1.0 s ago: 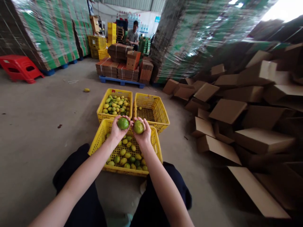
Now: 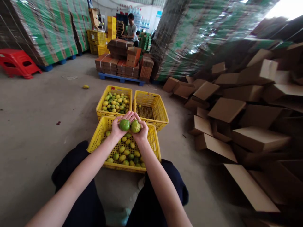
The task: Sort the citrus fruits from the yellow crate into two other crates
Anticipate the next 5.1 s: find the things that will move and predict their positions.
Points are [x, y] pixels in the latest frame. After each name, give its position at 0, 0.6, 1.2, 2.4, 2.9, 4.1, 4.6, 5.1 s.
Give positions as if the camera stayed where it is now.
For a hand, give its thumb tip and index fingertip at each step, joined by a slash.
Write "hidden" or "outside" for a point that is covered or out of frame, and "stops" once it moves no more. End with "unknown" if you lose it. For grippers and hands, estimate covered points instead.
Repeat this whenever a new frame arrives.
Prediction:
dark green citrus fruit: [125, 125] [126, 125] [125, 125] [122, 127] [120, 127] [120, 125] [109, 125] [99, 123]
yellow-green citrus fruit: [135, 127] [137, 127] [136, 127] [137, 127] [136, 128] [137, 126] [119, 154] [120, 109]
left hand: [123, 116]/[128, 110] [126, 117]/[133, 112] [126, 117]/[132, 111] [122, 118]/[121, 118] [118, 118]/[116, 121] [118, 119]/[123, 111] [106, 121]/[110, 118] [99, 117]/[101, 117]
right hand: [139, 121]/[137, 112] [142, 118]/[138, 113] [140, 119]/[137, 115] [138, 120]/[137, 114] [137, 121]/[137, 120] [143, 119]/[139, 116] [118, 144]/[125, 145] [127, 104]/[126, 104]

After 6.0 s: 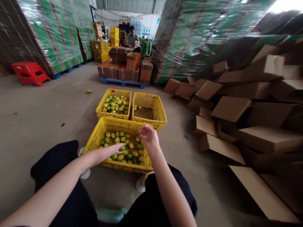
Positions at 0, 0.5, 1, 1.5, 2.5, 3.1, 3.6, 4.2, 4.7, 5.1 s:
yellow-green citrus fruit with dark blemish: hidden hidden hidden hidden [142, 130] [154, 137] [151, 130] [127, 127] [127, 121] [127, 115]
pale yellow citrus fruit: hidden hidden hidden hidden hidden hidden [122, 135] [114, 124] [117, 114] [117, 114]
right hand: [144, 128]/[146, 128] [147, 128]/[151, 129] [143, 126]/[146, 127] [144, 123]/[145, 125] [144, 120]/[142, 125] [154, 129]/[152, 131] [153, 122]/[155, 124] [130, 118]/[129, 120] unknown

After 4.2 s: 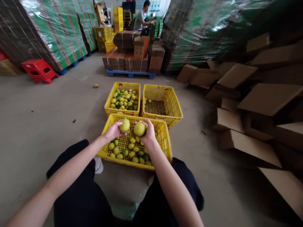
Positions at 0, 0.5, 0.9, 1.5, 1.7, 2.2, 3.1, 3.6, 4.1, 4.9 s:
yellow-green citrus fruit with dark blemish: [140, 129] [140, 123] [141, 118] [139, 124] [140, 121] [141, 118] [140, 122] [140, 122] [145, 122] [144, 122]
pale yellow citrus fruit: [125, 125] [127, 115] [128, 115] [128, 119] [128, 117] [130, 115] [129, 117] [130, 117] [132, 119] [129, 120]
left hand: [123, 121]/[129, 122] [132, 122]/[128, 111] [132, 123]/[128, 109] [126, 112]/[131, 121] [127, 118]/[129, 112] [126, 115]/[129, 111] [127, 113]/[132, 115] [127, 113]/[132, 116] [133, 127]/[132, 114] [130, 114]/[132, 117]

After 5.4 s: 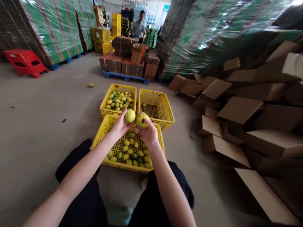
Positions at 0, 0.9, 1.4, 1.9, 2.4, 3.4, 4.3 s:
yellow-green citrus fruit with dark blemish: [142, 120] [145, 122] [144, 122] [147, 124] [144, 128] [170, 131] [143, 188]
pale yellow citrus fruit: [130, 116] [127, 118] [128, 121] [128, 122] [130, 123] hidden hidden
left hand: [127, 109]/[134, 111] [123, 113]/[127, 110] [125, 117]/[129, 111] [124, 114]/[126, 111] [124, 115]/[130, 107] unknown
right hand: [145, 118]/[141, 116] [151, 117]/[149, 115] [149, 117]/[148, 116] [152, 119]/[150, 115] [152, 119]/[148, 117] [178, 127]/[175, 122] [136, 180]/[136, 183]

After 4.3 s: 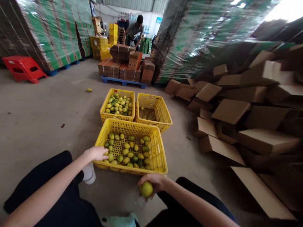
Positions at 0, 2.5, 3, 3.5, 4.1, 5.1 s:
smooth yellow-green citrus fruit: hidden [140, 143] [144, 141] [146, 140] [147, 129] [141, 122]
right hand: [139, 181]/[139, 184] [142, 148]/[138, 139] [148, 144]/[143, 139] [148, 144]/[145, 137] [146, 131]/[146, 123] [138, 131]/[143, 118]

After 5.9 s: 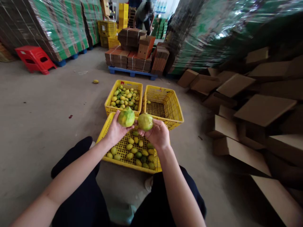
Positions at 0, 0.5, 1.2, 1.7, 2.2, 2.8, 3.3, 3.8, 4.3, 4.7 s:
smooth yellow-green citrus fruit: [145, 122] [153, 126] [153, 127] hidden hidden [126, 123] [110, 154] [106, 187] [109, 193] [114, 189]
bumpy green and yellow citrus fruit: [126, 117] [122, 119] [131, 123] [131, 126] [135, 127] [142, 127] [138, 154] [122, 205] [126, 202] [133, 215]
left hand: [122, 109]/[130, 112] [121, 111]/[128, 109] [129, 114]/[130, 113] [128, 116]/[133, 114] unknown
right hand: [152, 117]/[139, 118] [157, 119]/[152, 118] [160, 118]/[160, 121] [135, 121]/[133, 118] [126, 131]/[138, 120] [140, 126]/[140, 120] [134, 155]/[138, 142] [115, 213]/[123, 184] [126, 202]/[127, 185] [138, 213]/[135, 196]

